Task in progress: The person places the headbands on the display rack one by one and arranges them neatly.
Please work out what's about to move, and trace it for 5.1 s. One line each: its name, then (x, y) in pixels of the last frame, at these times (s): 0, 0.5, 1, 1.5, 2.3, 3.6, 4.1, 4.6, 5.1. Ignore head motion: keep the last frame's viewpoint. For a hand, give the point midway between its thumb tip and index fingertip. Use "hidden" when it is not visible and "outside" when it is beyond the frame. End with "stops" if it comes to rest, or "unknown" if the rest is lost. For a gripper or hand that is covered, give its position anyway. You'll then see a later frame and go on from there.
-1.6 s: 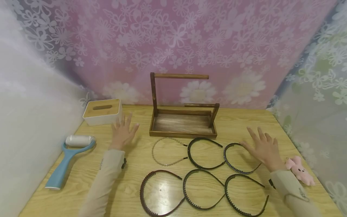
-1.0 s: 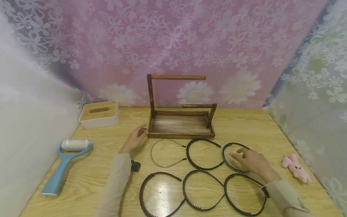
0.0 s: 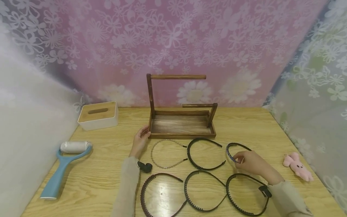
blue patterned headband: (228, 151) (239, 132) (240, 108) (233, 87) (190, 78) (154, 84) stops
right hand: (237, 162) (244, 136) (243, 111) (234, 90) (193, 82) (158, 90) (170, 117) (195, 153) (195, 165)

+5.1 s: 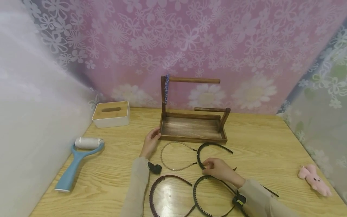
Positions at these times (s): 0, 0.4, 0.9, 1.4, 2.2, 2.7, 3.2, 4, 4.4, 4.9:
black toothed headband: (198, 156) (201, 154) (224, 143) (239, 122) (222, 87) (190, 86) (174, 86) (171, 88) stops
right hand: (205, 169) (209, 165) (230, 150) (243, 125) (224, 89) (194, 89) (177, 87) (175, 96) (180, 114) (196, 142)

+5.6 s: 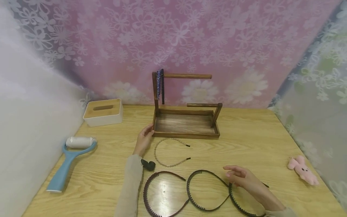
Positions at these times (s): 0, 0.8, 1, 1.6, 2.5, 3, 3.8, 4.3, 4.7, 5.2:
dark brown toothed headband: (230, 190) (232, 189) (233, 186) (233, 155) (235, 110) (222, 91) (203, 75) (178, 79) (169, 79) (167, 82)
right hand: (229, 170) (242, 206) (242, 200) (238, 164) (238, 113) (226, 91) (204, 74) (182, 78) (173, 78) (171, 80)

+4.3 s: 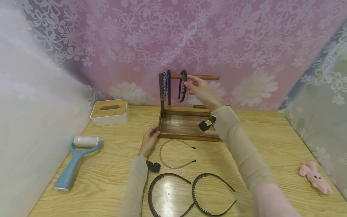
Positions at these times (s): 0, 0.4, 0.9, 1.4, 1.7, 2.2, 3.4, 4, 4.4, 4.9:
dark brown toothed headband: (185, 80) (176, 80) (173, 82) stops
dark green toothed headband: (194, 190) (194, 190) (194, 190) (194, 190) (194, 190) (194, 190) (193, 189) (204, 170) (230, 142) (242, 106)
right hand: (189, 79) (180, 79) (178, 81) (180, 99) (182, 113) (189, 146) (203, 209) (213, 181) (233, 144) (243, 112)

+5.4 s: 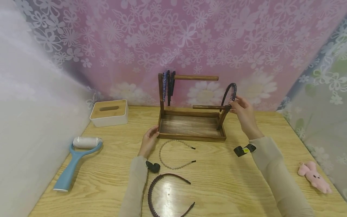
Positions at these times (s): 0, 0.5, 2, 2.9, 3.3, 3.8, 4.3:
dark green toothed headband: (234, 90) (223, 83) (177, 81) stops
right hand: (234, 97) (225, 85) (179, 84) (190, 115) (182, 140) (173, 166) (177, 169)

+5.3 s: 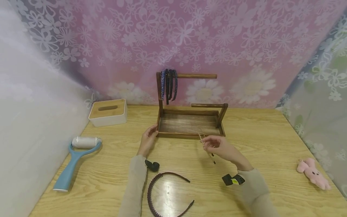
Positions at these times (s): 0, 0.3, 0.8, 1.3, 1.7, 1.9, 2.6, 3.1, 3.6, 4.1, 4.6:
thin gold headband: (203, 140) (212, 133) (234, 115) (234, 94) (222, 83) (215, 84) (189, 83) (178, 83) stops
right hand: (207, 145) (217, 139) (236, 125) (235, 107) (223, 93) (216, 93) (191, 90) (182, 92) (183, 103) (183, 129) (175, 163)

